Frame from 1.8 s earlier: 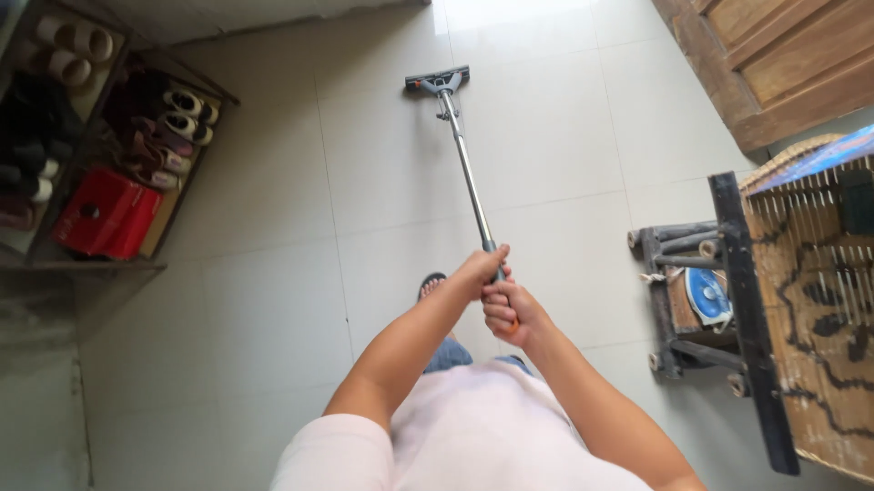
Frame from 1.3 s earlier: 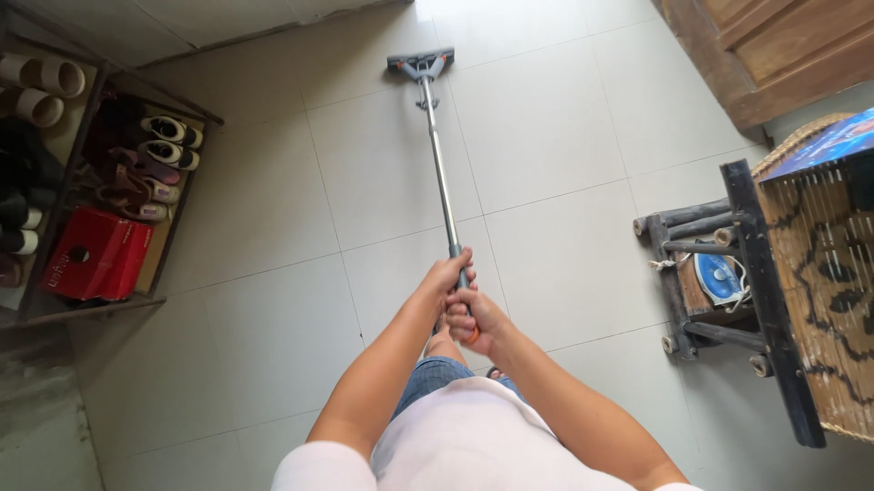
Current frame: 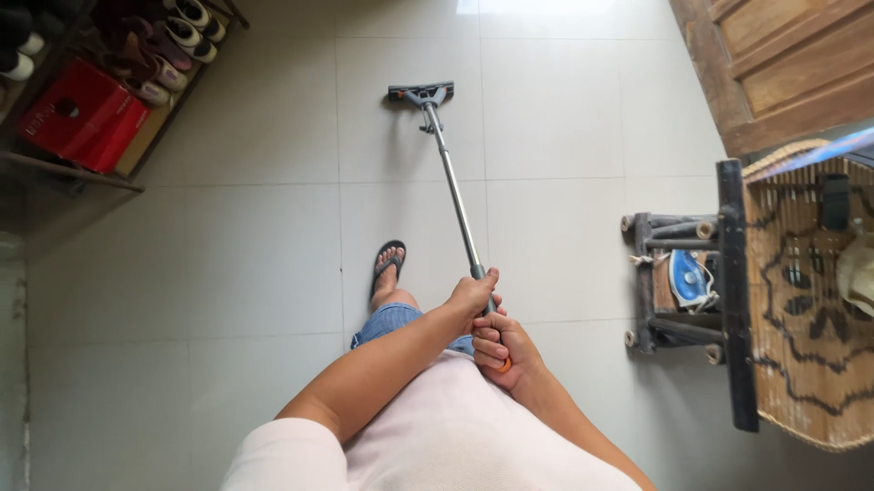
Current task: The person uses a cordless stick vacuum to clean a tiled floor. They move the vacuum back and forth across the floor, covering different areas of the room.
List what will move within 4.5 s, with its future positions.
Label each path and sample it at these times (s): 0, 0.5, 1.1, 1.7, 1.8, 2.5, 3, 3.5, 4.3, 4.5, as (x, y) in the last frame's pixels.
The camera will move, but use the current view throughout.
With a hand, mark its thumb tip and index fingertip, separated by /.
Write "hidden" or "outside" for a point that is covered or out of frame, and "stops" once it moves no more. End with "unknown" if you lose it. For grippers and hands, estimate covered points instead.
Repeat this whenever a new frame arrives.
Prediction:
sponge mop with silver pole and gray head: (455, 194) (410, 42) (381, 193) (350, 373) (352, 371) (306, 212) (270, 143) (229, 301) (177, 460) (164, 411)
left hand: (495, 266)/(494, 288) (436, 115)/(434, 138) (413, 262)/(413, 282) (391, 423)/(392, 442) (392, 419)/(392, 436) (352, 278)/(354, 297) (303, 220)/(304, 239) (262, 359)/(262, 378) outside (202, 477)/outside
right hand: (475, 320)/(498, 327) (398, 138)/(416, 144) (378, 312)/(394, 317) outside outside (302, 338)/(320, 339) (243, 262)/(259, 265) (200, 433)/(220, 432) outside outside

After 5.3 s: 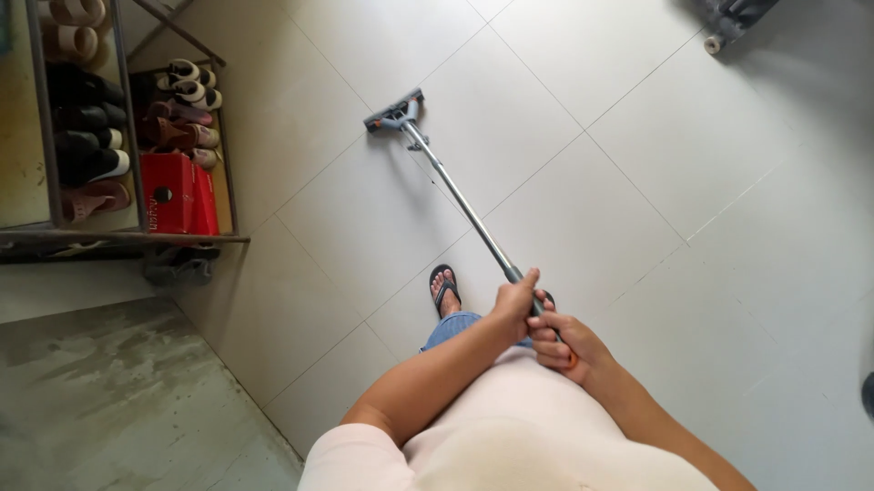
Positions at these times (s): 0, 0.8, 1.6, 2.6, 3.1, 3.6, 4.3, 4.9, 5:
sponge mop with silver pole and gray head: (468, 210) (530, 173) outside (641, 43) outside outside outside outside outside
left hand: (537, 268)/(540, 289) (585, 238)/(584, 259) (426, 12)/(433, 39) (720, 101)/(734, 125) (685, 58)/(682, 89) outside outside outside outside
right hand: (527, 320)/(549, 322) (579, 296)/(603, 301) (408, 37)/(421, 34) (736, 160)/(752, 146) (697, 92)/(726, 91) outside outside outside outside

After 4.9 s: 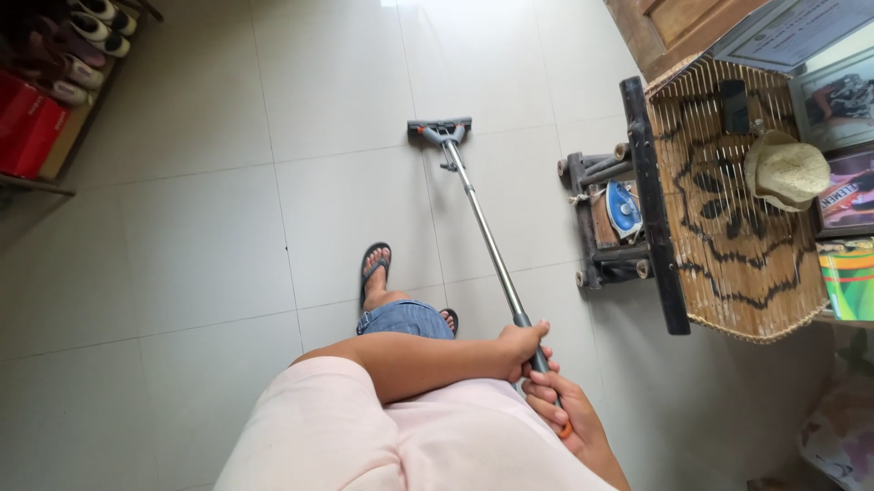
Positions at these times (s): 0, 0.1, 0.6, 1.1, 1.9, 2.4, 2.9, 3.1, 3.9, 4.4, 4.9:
sponge mop with silver pole and gray head: (489, 237) (498, 242) (491, 175) (486, 22) (517, 54) (592, 234) (594, 197) (589, 143) outside outside outside
left hand: (546, 321)/(541, 341) (550, 322)/(548, 342) (527, 253)/(522, 272) (523, 97)/(520, 122) (556, 142)/(550, 165) (648, 318)/(644, 337) (627, 281)/(622, 299) (620, 226)/(608, 244) (569, 16)/(564, 39) (629, 35)/(630, 46) outside
right hand: (531, 374)/(548, 370) (539, 376)/(556, 370) (507, 288)/(526, 302) (504, 108)/(524, 111) (540, 159)/(555, 163) (651, 369)/(668, 372) (619, 323)/(647, 338) (613, 255)/(633, 267) (548, 19)/(564, 23) (605, 102)/(619, 88) outside

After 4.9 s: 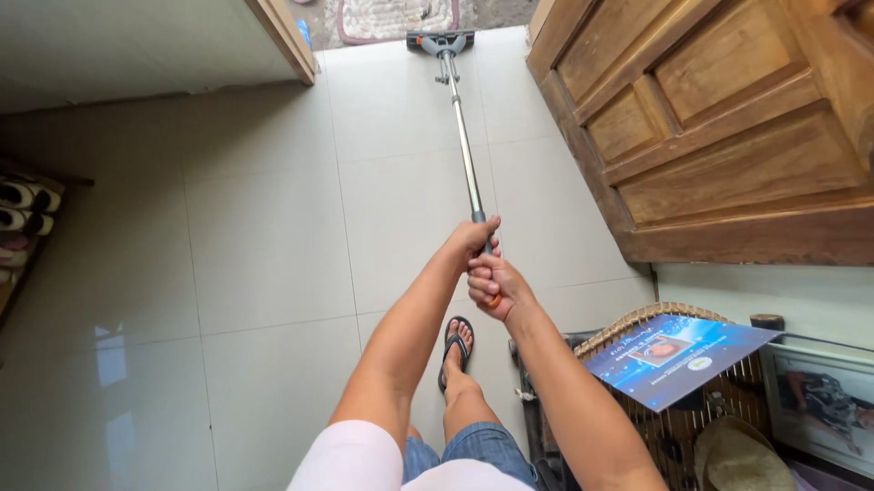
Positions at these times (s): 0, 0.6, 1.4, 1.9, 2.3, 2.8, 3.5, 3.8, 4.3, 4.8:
sponge mop with silver pole and gray head: (464, 142) (420, 325) (384, 135) (337, 227) (279, 372) (317, 212) (273, 358) outside outside outside
left hand: (499, 216)/(493, 235) (480, 440)/(472, 456) (433, 207)/(433, 227) (396, 353)/(390, 385) (340, 478)/outside (371, 295)/(372, 313) (330, 471)/(325, 485) outside outside outside
right hand: (469, 262)/(486, 268) outside (390, 248)/(409, 257) (370, 433)/(388, 449) outside (309, 356)/(331, 366) outside outside outside outside

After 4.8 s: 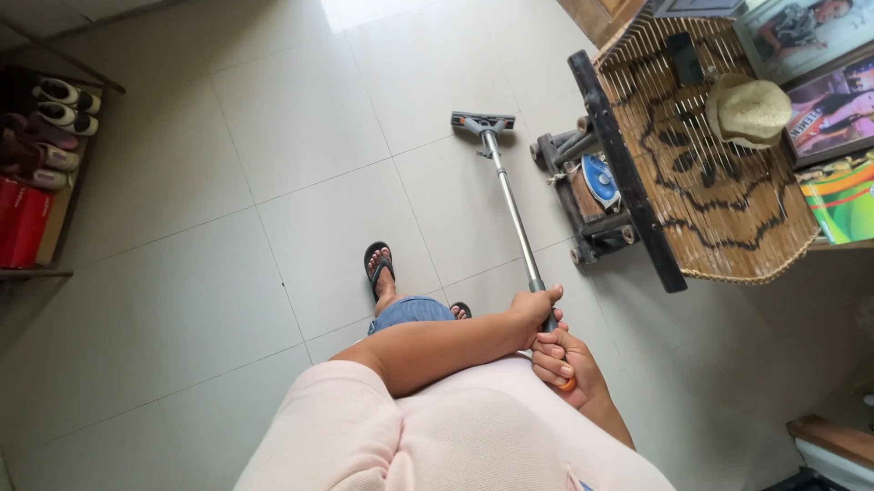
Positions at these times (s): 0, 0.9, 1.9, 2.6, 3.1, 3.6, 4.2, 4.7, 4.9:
sponge mop with silver pole and gray head: (513, 211) (518, 48) (441, 205) (429, 203) (424, 42) (395, 29) (362, 208) (365, 235) (361, 181)
left hand: (558, 286)/(553, 303) (550, 114)/(547, 138) (471, 287)/(466, 305) (470, 283)/(465, 305) (456, 117)/(454, 144) (415, 113)/(410, 136) (400, 280)/(397, 303) (399, 307)/(394, 329) (397, 247)/(396, 267)
right hand: (540, 336)/(565, 354) (524, 136)/(545, 140) (455, 336)/(468, 333) (440, 333)/(458, 351) (418, 132)/(433, 138) (365, 115)/(376, 125) (376, 330)/(396, 325) (370, 362)/(385, 377) (361, 290)/(377, 304)

